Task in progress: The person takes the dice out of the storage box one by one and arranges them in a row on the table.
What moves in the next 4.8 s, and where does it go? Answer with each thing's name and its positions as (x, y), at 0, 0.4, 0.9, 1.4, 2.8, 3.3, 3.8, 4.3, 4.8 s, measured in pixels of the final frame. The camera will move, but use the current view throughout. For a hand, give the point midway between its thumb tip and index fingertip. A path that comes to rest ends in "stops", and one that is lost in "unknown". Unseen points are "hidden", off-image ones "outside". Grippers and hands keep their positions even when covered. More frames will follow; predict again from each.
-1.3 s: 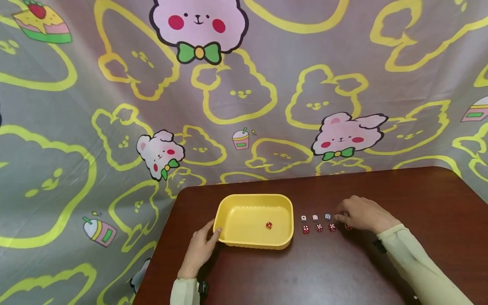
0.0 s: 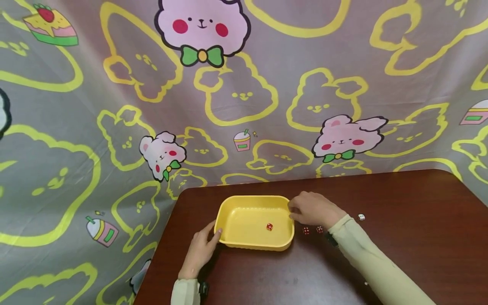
right hand: (292, 217) (278, 217) (266, 218) (264, 217) (264, 221) (270, 225) stops

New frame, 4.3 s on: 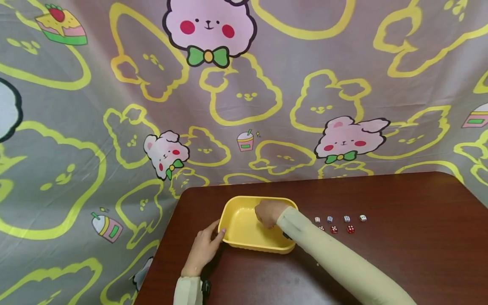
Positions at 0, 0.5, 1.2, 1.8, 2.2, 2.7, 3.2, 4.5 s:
right hand: (270, 222) (271, 222) (278, 220) (288, 219) (294, 220) (306, 217) (319, 219) (351, 223)

